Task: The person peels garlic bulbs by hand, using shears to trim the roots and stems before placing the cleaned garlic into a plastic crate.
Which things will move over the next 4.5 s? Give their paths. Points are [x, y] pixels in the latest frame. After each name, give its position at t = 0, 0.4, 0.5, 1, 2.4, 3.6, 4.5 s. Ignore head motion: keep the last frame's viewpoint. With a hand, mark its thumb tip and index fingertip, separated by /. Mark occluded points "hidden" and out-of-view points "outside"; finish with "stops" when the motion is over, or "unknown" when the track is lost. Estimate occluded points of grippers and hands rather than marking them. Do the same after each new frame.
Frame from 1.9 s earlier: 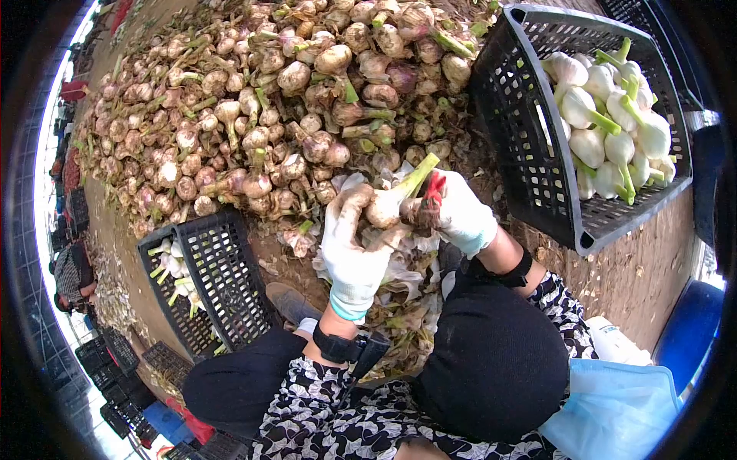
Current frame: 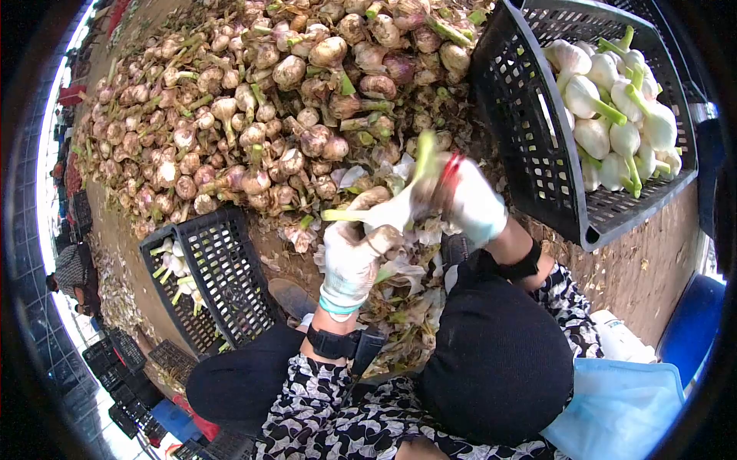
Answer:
red-handled shears: [449, 175] [445, 192] [436, 197] [422, 210] [440, 176] [448, 172] [408, 205]
small garlic bulb with thin stem: [389, 214] [377, 214] [384, 213] [385, 220] [356, 216] hidden hidden
white garlic bulb with green stem: hidden hidden hidden hidden hidden [351, 203] [373, 216]
left hand: [391, 230]/[383, 197] [386, 235]/[367, 193] [390, 234]/[371, 192] [388, 240]/[374, 196] [315, 205]/[342, 192] [359, 207]/[355, 195] [354, 209]/[369, 202]
right hand: [432, 183]/[419, 180] [423, 183]/[411, 184] [416, 178]/[410, 184] [413, 186]/[415, 189] [440, 190]/[427, 175] [411, 176]/[408, 165] [398, 205]/[391, 190]

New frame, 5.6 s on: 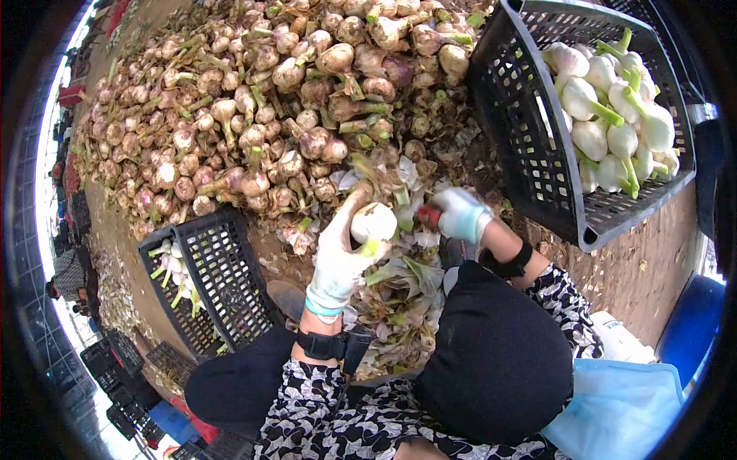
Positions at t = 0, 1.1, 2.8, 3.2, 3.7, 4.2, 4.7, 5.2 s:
red-handled shears: [427, 214] [430, 184] [466, 205] [471, 227] [452, 218] [467, 194] [438, 192] [424, 210]
white garlic bulb with green stem: [373, 223] [365, 222] [322, 225] [169, 294] hidden hidden hidden hidden
purple-tinged garlic bulb: hidden hidden hidden hidden hidden [367, 201] [390, 212] [379, 215]
left hand: [389, 243]/[364, 193] [337, 212]/[347, 200] [298, 226]/[305, 214] [204, 240]/[218, 219] [339, 213]/[356, 208] [375, 210]/[367, 193] [410, 228]/[370, 192] [355, 208]/[374, 196]
right hand: [433, 212]/[429, 209] [417, 192]/[421, 185] [449, 205]/[445, 194] [485, 225]/[487, 197] [468, 214]/[470, 185] [430, 190]/[422, 170] [407, 197]/[405, 186] [409, 204]/[403, 188]

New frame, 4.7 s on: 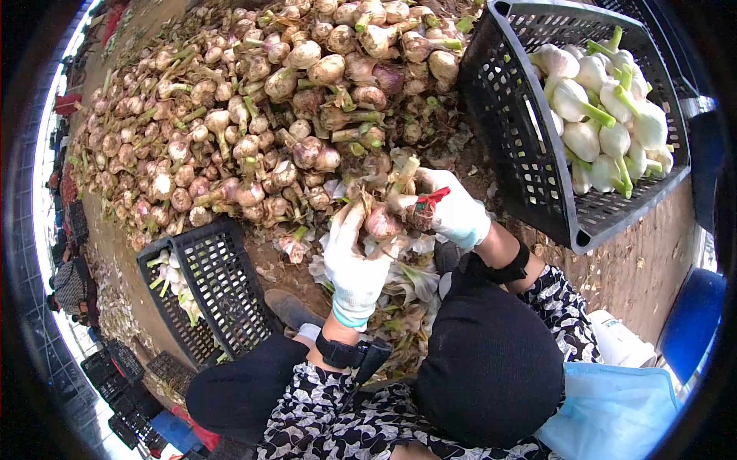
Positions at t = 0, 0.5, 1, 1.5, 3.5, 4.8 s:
red-handled shears: [430, 200] [416, 218] [445, 191] [419, 227] [401, 162] hidden
left hand: [402, 236]/[362, 202] [348, 218]/[366, 205] [372, 229]/[372, 204] [386, 247]/[369, 204] [311, 223]/[334, 209] unknown
right hand: [398, 205]/[396, 194] [401, 213]/[395, 197] [426, 217]/[407, 207] [424, 217]/[415, 207] [380, 170]/[376, 152] unknown

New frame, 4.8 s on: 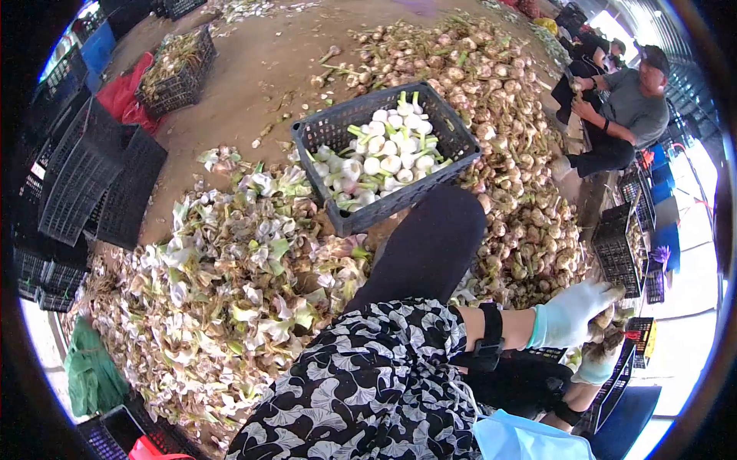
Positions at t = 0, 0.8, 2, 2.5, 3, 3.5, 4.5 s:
red-handled shears: [623, 335] [603, 272] [567, 282] [542, 293] [556, 284] [551, 283] [548, 274]
large garlic bulb with long green stem: [601, 316] [575, 261] [516, 284] [479, 268] [473, 277] [475, 276] [465, 250]
left hand: [592, 334]/[619, 289] [577, 260]/[574, 212] [553, 269]/[552, 248] [548, 269]/[549, 239] [537, 276]/[544, 253] [542, 266]/[545, 251] [545, 228]/[544, 230]
right hand: [615, 333]/[608, 313] [591, 277]/[584, 260] [554, 277]/[551, 264] [537, 286]/[534, 290] [552, 270]/[546, 270] [547, 281]/[548, 273] [545, 257]/[548, 253]

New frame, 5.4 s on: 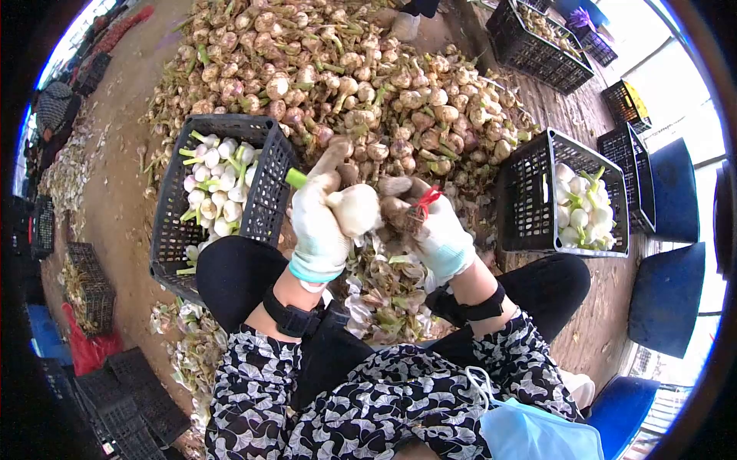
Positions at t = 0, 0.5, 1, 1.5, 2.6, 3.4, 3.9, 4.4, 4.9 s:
red-handled shears: [425, 201] [438, 202] [391, 200] [231, 176] [189, 210] [402, 212] [590, 316] [624, 404] [623, 189]
large garlic bulb with long green stem: [357, 209] [354, 208] [393, 159] [215, 264] [177, 224] [352, 158] [583, 288] [607, 377] [590, 181]
left hand: [329, 179]/[341, 150] [305, 167]/[334, 150] [339, 168]/[313, 150] [222, 194]/[170, 166] [177, 214]/[150, 195] [233, 204]/[211, 177] [366, 191]/[362, 168] [468, 193]/[466, 177] [441, 171]/[441, 161]
right hand: [392, 206]/[391, 189] [412, 203]/[401, 193] [366, 208]/[353, 169] [233, 190]/[227, 183] [184, 224]/[182, 207] [339, 204]/[373, 122] [583, 308]/[594, 277] [626, 389]/[623, 375] [604, 192]/[606, 176]

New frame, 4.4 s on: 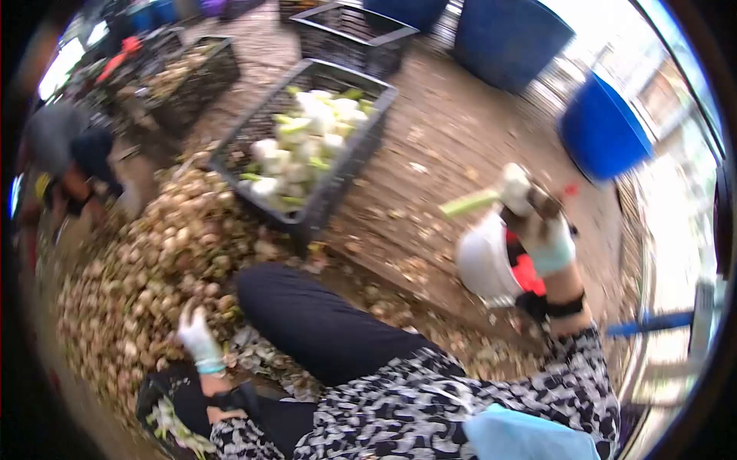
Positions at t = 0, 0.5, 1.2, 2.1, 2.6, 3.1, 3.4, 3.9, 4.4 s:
red-handled shears: [561, 195] [245, 120] [180, 123] [162, 300] [175, 328] [184, 345] [187, 324] [200, 318] [191, 316]
large garlic bulb with long green stem: [512, 187] [228, 163] hidden hidden hidden hidden hidden hidden hidden
large garlic bulb with thick stem: hidden hidden hidden [171, 348] [161, 356] [168, 361] [168, 348] [170, 360] [186, 352]
left hand: [198, 307]/[193, 296] [179, 320]/[177, 310] [140, 338]/[139, 327] [154, 342]/[168, 326] [180, 357]/[138, 348] [147, 363]/[158, 345] [161, 352]/[161, 336] [167, 375]/[158, 344] [191, 366]/[171, 337]
right hand: [535, 186]/[510, 182] [240, 151]/[221, 147] [206, 176]/[201, 176] [153, 319]/[149, 295] [157, 338]/[161, 328] [180, 346]/[166, 337] [184, 342]/[175, 331] [187, 332]/[185, 326] [182, 338]/[186, 324]

